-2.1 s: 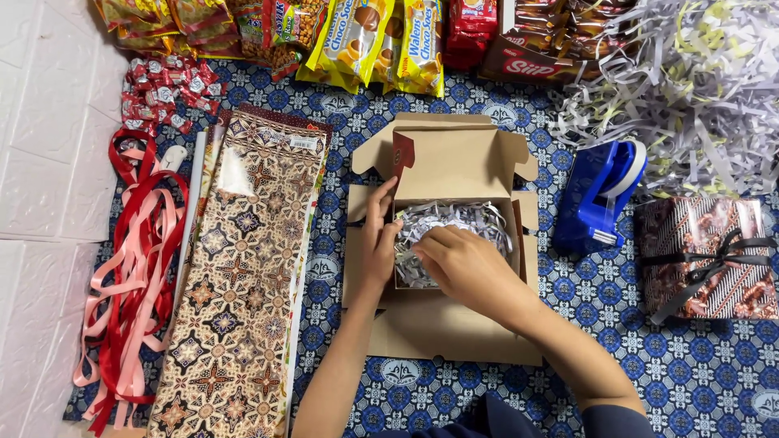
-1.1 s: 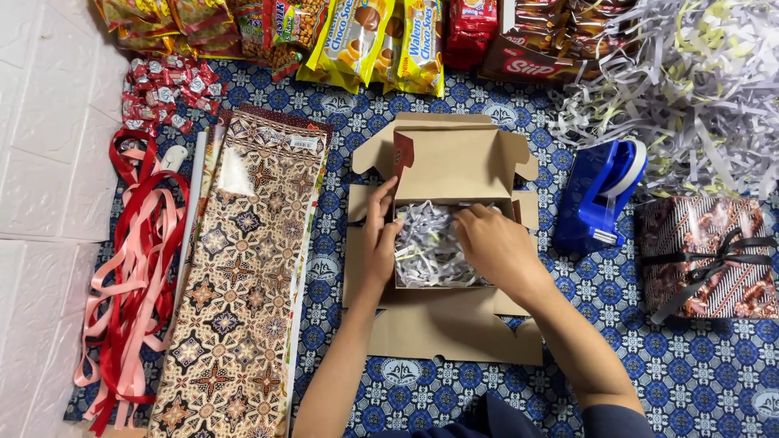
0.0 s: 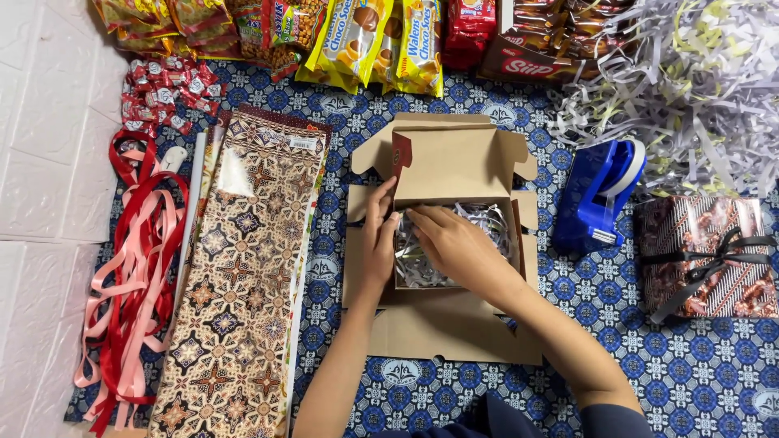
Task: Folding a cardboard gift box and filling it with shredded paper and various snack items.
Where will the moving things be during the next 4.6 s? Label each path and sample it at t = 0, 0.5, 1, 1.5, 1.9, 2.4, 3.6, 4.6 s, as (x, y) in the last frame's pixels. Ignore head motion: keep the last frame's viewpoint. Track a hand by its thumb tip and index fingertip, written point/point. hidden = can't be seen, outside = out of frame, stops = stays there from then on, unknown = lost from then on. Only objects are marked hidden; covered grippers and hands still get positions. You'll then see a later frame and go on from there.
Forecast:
right hand: (420, 234)/(411, 220) (413, 249)/(407, 240) (403, 277)/(409, 278) (413, 266)/(428, 272) (416, 270)/(422, 270) (407, 266)/(406, 261) (423, 238)/(414, 221) (460, 260)/(480, 275)

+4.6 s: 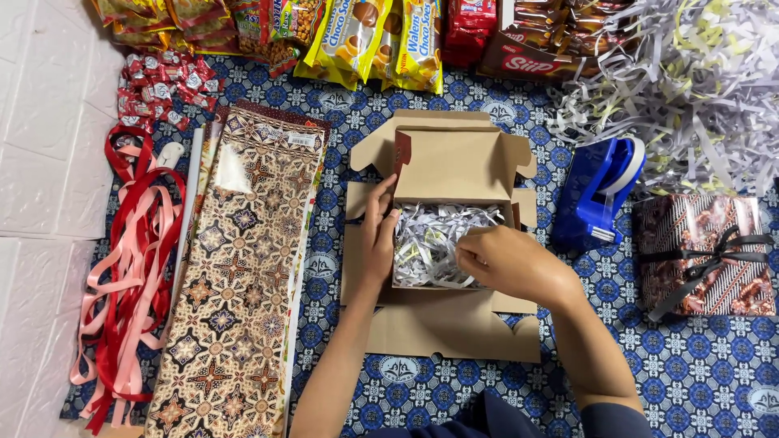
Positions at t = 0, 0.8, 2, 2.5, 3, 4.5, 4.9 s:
small cardboard gift box: (452, 219) (453, 220) (453, 217) (452, 217) (452, 219) (456, 242) (456, 242)
bunch of shredded paper filler: (446, 246) (447, 247) (445, 247) (441, 254) (444, 313) stops
yellow Walens Choco Soes packet: (347, 33) (347, 33) (347, 33) (347, 33) (347, 33) (434, 154) (449, 207)
left hand: (397, 208)/(395, 174) (400, 208)/(396, 174) (400, 208)/(396, 173) (398, 207)/(395, 174) (382, 199)/(386, 172) (450, 216)/(407, 134) (397, 217)/(437, 154)
right hand: (458, 257)/(479, 272) (469, 253)/(486, 272) (457, 228)/(453, 217) (474, 208)/(471, 204) (389, 84)/(385, 48) (419, 245)/(428, 194) (548, 219)/(515, 147)

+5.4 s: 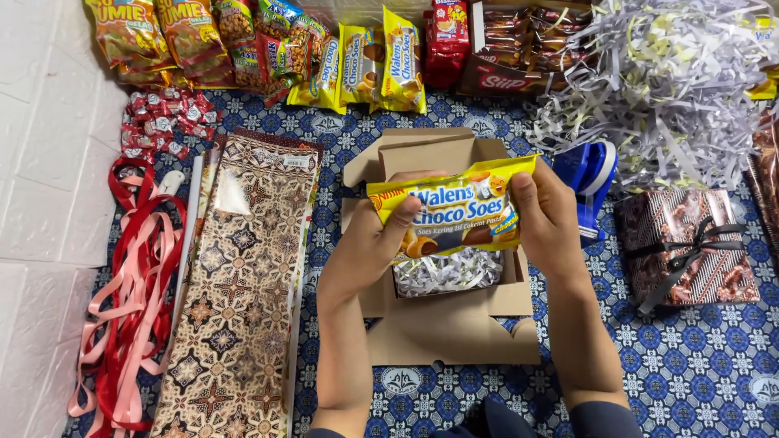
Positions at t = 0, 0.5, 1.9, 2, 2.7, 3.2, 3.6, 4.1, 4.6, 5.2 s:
small cardboard gift box: (443, 234) (443, 234) (437, 220) stops
yellow Walens Choco Soes packet: (455, 212) (465, 228) (432, 241) (432, 241) (436, 240) stops
brown Siip snack bar: hidden hidden hidden hidden hidden hidden hidden (556, 39) (521, 79) (463, 184)
left hand: (419, 199)/(443, 174) (360, 206)/(344, 166) (410, 202)/(385, 184) (409, 201)/(384, 184) (406, 202)/(382, 184) (400, 200)/(378, 185) (399, 199)/(376, 183) (391, 201)/(370, 178) (417, 194)/(393, 146) (435, 208)/(434, 184)
right hand: (528, 173)/(501, 183) (497, 200)/(508, 196) (436, 264)/(425, 228) (436, 266)/(424, 226) (409, 278)/(405, 257) (414, 276)/(407, 255) (511, 155)/(494, 142) (543, 56)/(544, 46) (570, 77)/(574, 77) (497, 173)/(480, 170)

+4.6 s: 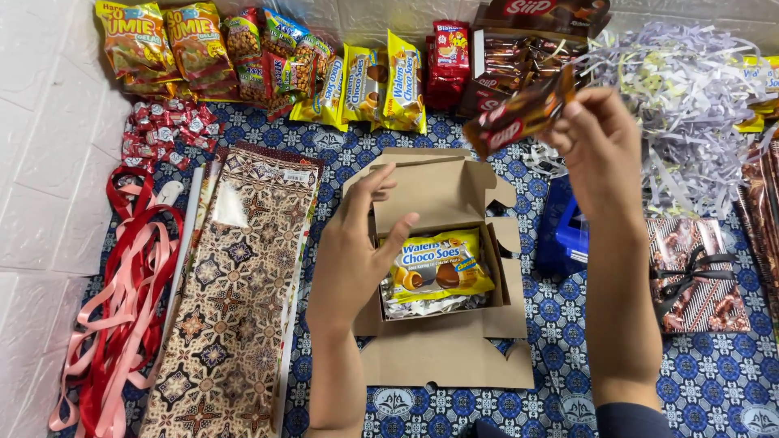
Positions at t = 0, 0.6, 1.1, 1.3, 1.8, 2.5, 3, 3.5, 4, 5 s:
small cardboard gift box: (432, 242) (432, 242) (432, 242) (432, 242) (432, 242) (425, 243) (428, 245) (427, 243) (433, 237) (417, 228)
brown Siip snack bar: (521, 114) (462, 217) (458, 211) (456, 208) (445, 219) (409, 302) (411, 304) (413, 304) (418, 299) (418, 299)
red biscuit packet: (450, 46) (450, 46) (450, 46) (450, 46) (450, 46) (450, 46) (450, 46) (450, 46) (453, 40) (444, 179)
left hand: (416, 219)/(394, 170) (433, 233)/(432, 209) (428, 230)/(425, 206) (425, 229)/(422, 203) (426, 232)/(419, 215) (404, 233)/(397, 209) (407, 232)/(399, 208) (398, 230)/(390, 206) (393, 244)/(392, 215) (404, 253)/(405, 223)
right hand: (567, 110)/(571, 110) (494, 200)/(478, 196) (454, 222)/(457, 215) (497, 194)/(494, 183) (574, 151)/(582, 111) (414, 309)/(418, 292) (414, 300)/(413, 290) (415, 290)/(419, 283) (442, 61)/(459, 46) (470, 195)/(452, 175)

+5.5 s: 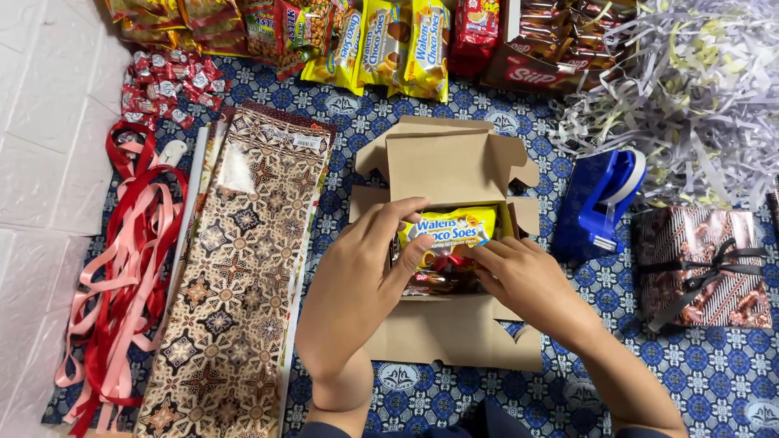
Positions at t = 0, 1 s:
right hand: (476, 270)/(465, 252) (453, 287)/(449, 244)

